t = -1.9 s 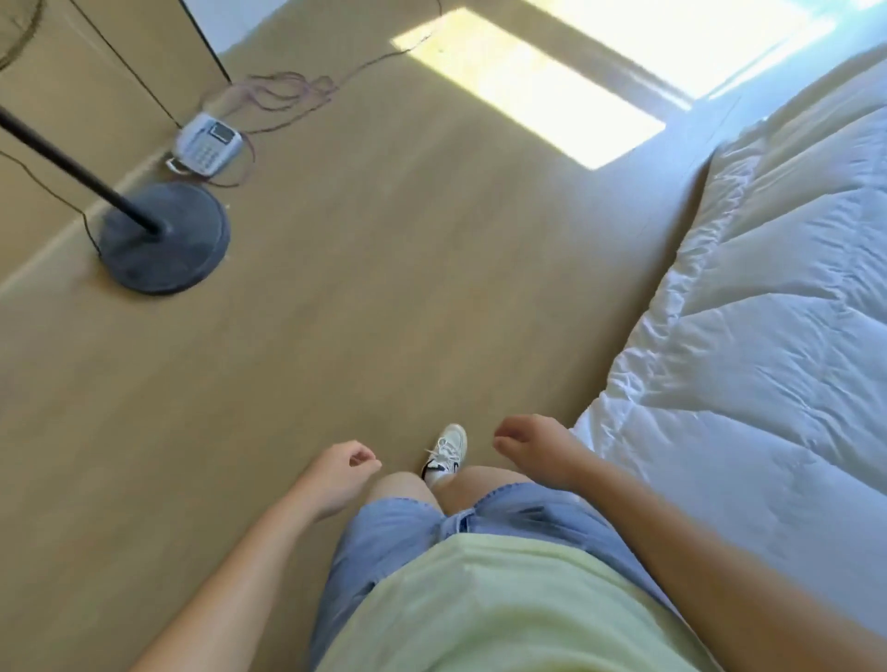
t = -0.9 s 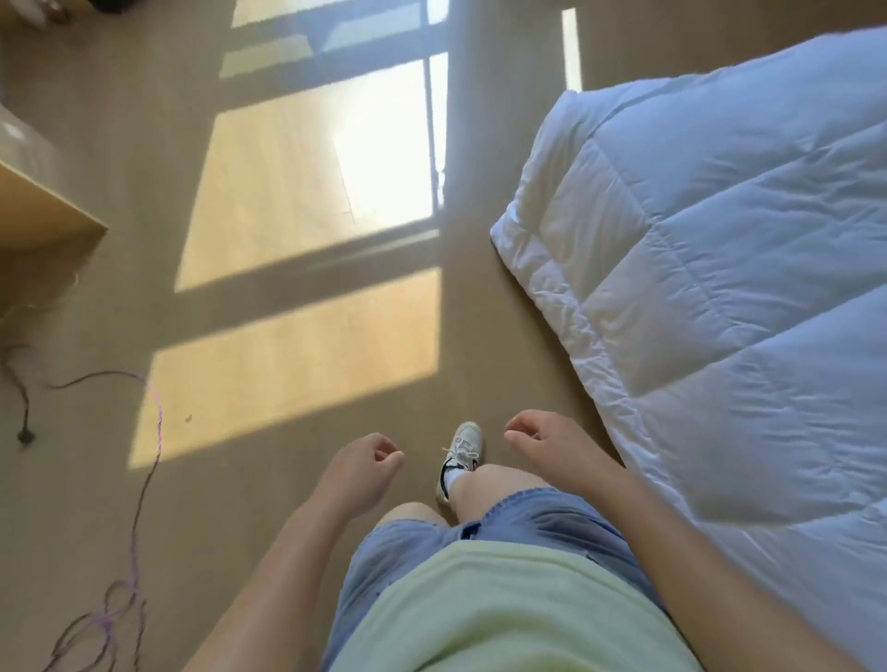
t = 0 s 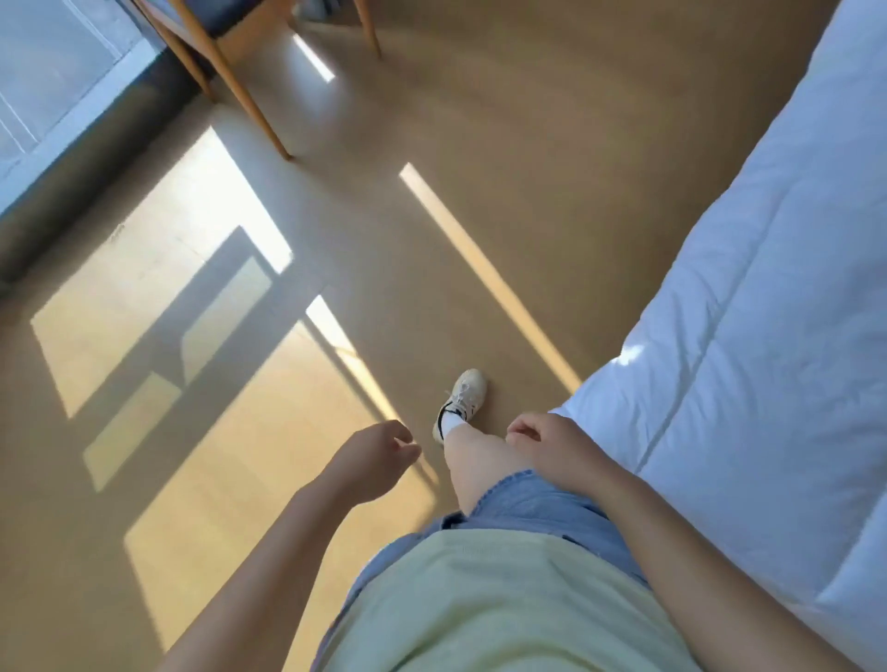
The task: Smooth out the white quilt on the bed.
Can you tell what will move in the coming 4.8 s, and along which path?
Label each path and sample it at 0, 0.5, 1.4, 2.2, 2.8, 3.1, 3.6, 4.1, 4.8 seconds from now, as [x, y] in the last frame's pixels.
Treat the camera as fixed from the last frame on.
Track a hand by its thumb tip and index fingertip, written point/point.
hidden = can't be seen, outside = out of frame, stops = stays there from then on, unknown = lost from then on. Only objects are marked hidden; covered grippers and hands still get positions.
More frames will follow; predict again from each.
left hand: [414, 443]/[409, 442] [507, 79]/[504, 85] outside outside outside outside outside outside outside
right hand: [509, 435]/[505, 443] [596, 73]/[587, 88] outside outside outside outside outside outside outside

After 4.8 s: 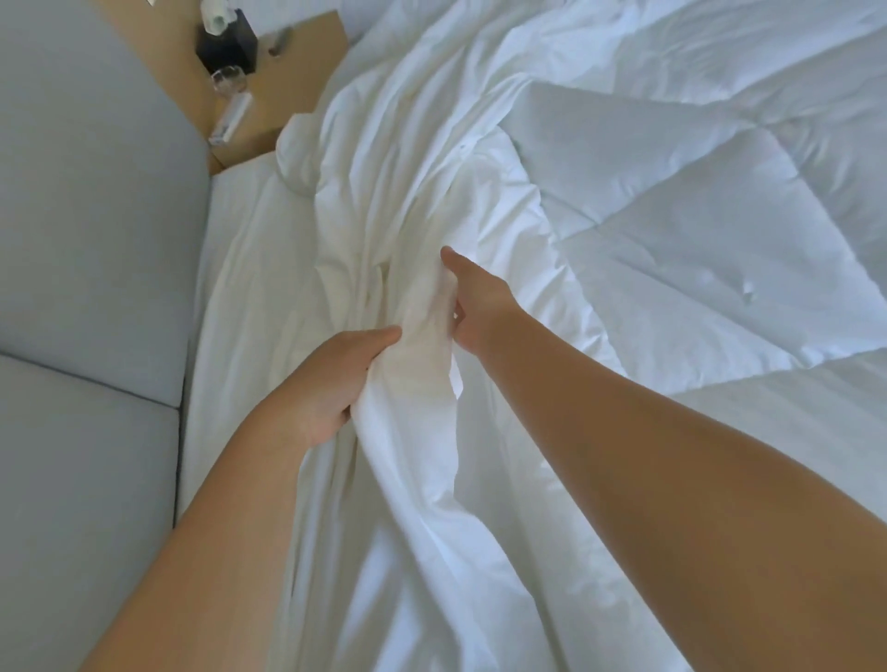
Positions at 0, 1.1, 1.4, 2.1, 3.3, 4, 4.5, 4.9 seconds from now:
white duvet cover: [381, 305] [408, 338] [423, 353] [439, 463] [524, 553] [501, 639] [536, 645] [528, 621]
left hand: [403, 331]/[427, 356] [532, 312]/[524, 326] [539, 409]/[541, 434] [711, 506]/[716, 536] [796, 573]/[706, 578] [840, 550]/outside [795, 629]/outside outside
right hand: [428, 254]/[433, 272] [482, 433]/[464, 458] [569, 446]/[517, 433] outside outside outside outside outside

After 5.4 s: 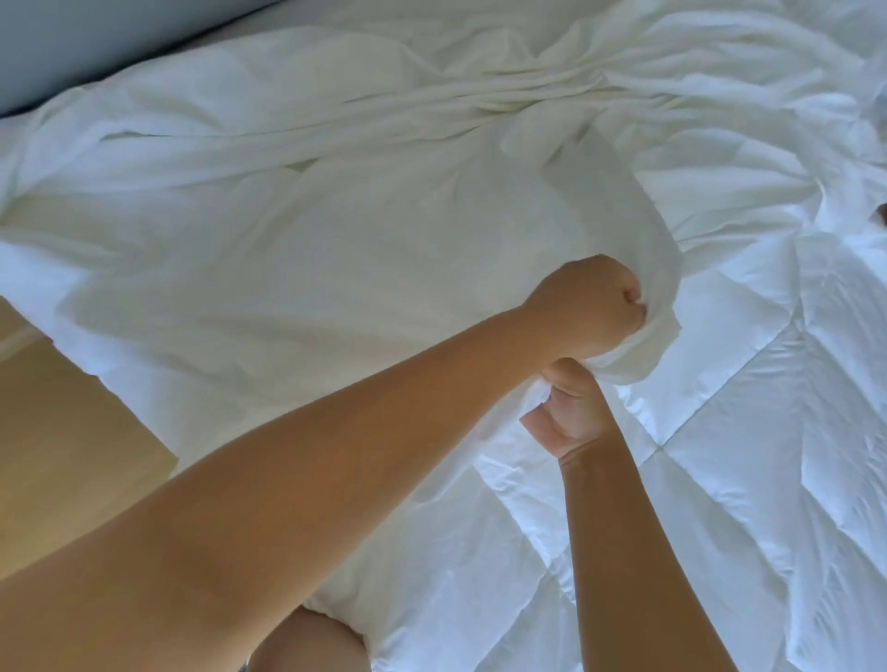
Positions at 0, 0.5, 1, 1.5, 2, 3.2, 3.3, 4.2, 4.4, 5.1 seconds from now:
white duvet cover: [457, 222] [445, 221] [452, 223] [452, 215] [451, 223] [475, 204] [474, 223] [496, 231] [506, 214] [523, 221]
left hand: [633, 305]/[612, 325] [538, 293]/[533, 312] [509, 328]/[468, 387] [574, 289]/[575, 311] [510, 340]/[504, 344] [550, 266]/[513, 294] [534, 322]/[474, 364] [501, 344]/[490, 350] [529, 293]/[543, 298] [502, 316]/[508, 330]
right hand: [517, 355]/[504, 335] [499, 367]/[481, 345] [505, 340]/[471, 337] [499, 352]/[476, 324] [494, 361]/[482, 337] [506, 358]/[480, 329] [497, 357]/[468, 338] [503, 367]/[482, 335] [495, 384]/[481, 345] [498, 365]/[471, 340]

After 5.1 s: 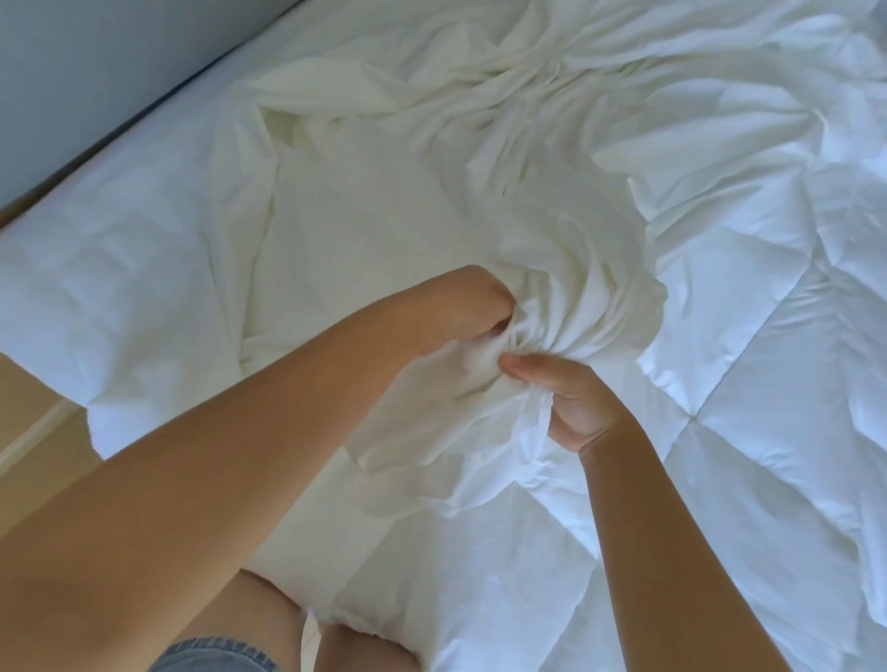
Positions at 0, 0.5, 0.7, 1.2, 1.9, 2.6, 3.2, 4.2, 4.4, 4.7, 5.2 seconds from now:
white duvet cover: [499, 215] [521, 205] [518, 223] [545, 205] [564, 194] [563, 197] [556, 197] [561, 189] [558, 231] [555, 235] [559, 240]
left hand: [496, 314]/[506, 327] [546, 259]/[503, 293] [491, 333]/[467, 351] [570, 257]/[504, 284] [612, 257]/[600, 277] [665, 248]/[662, 264] [573, 270]/[589, 281] [599, 273]/[606, 281] [502, 309]/[473, 307] [466, 300]/[464, 318] [481, 234]/[462, 257]
right hand: [497, 365]/[469, 343] [519, 376]/[499, 353] [498, 368]/[467, 349] [534, 393]/[511, 358] [536, 391]/[519, 377] [512, 368]/[486, 354] [492, 381]/[475, 368] [526, 400]/[504, 356] [528, 394]/[499, 347] [507, 386]/[489, 351] [504, 401]/[482, 373]

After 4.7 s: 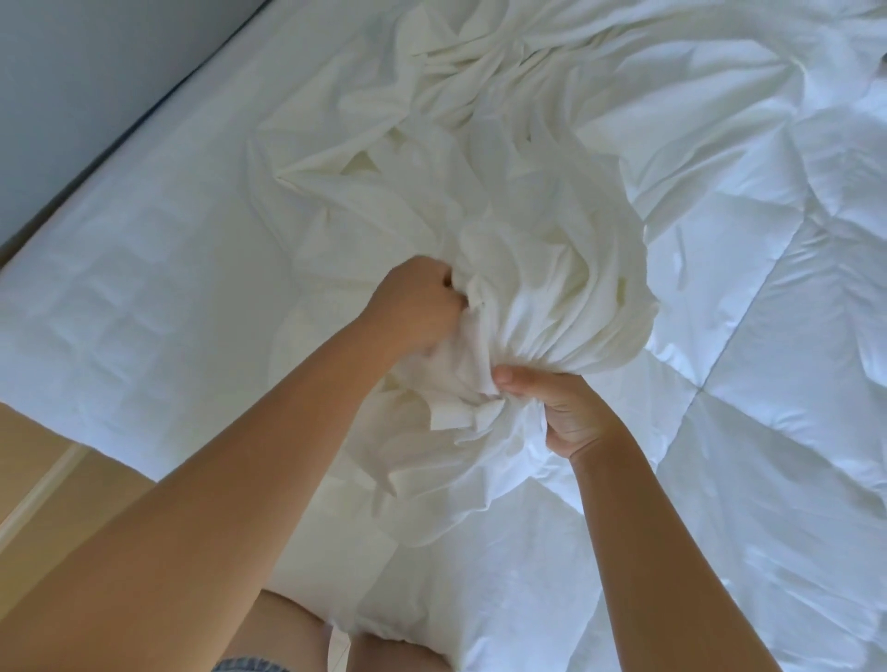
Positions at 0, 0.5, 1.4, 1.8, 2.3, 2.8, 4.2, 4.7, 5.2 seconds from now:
white duvet cover: [527, 222] [531, 227] [526, 214] [533, 220] [537, 224] [532, 196] [510, 232] [513, 220] [489, 230]
left hand: [448, 298]/[446, 317] [451, 230]/[435, 256] [522, 293]/[508, 313] [506, 238]/[500, 268] [484, 296]/[456, 348] [572, 258]/[597, 262] [388, 314]/[387, 327] [413, 230]/[377, 214] [276, 213]/[269, 224]
right hand: [493, 383]/[473, 348] [493, 399]/[470, 372] [475, 374]/[463, 341] [470, 379]/[461, 356] [485, 349]/[470, 325] [474, 361]/[451, 341] [502, 367]/[482, 355] [481, 353]/[464, 344] [448, 340]/[430, 332]

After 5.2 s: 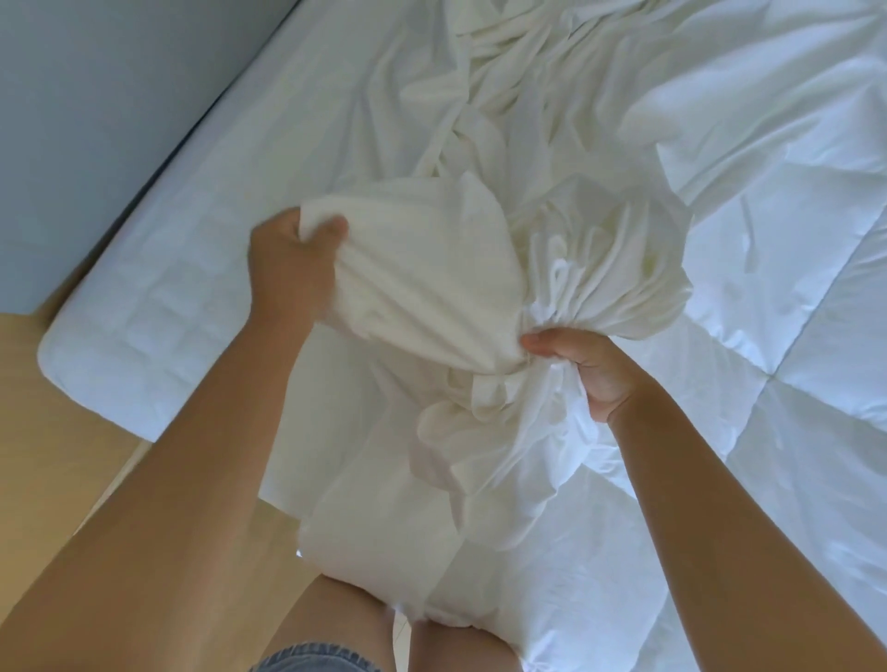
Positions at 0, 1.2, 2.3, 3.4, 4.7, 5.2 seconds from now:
white duvet cover: [561, 229] [521, 225] [555, 236] [532, 250] [530, 269] [514, 276]
left hand: [339, 222]/[334, 234] [422, 431]/[423, 463] [527, 341]/[520, 353] [403, 335]/[342, 384] [419, 393]/[439, 398] [278, 462]/[251, 427]
right hand: [520, 345]/[500, 337] [500, 323]/[481, 320] [541, 379]/[515, 364] [511, 362]/[494, 347] [487, 377]/[482, 353] [493, 376]/[490, 347]

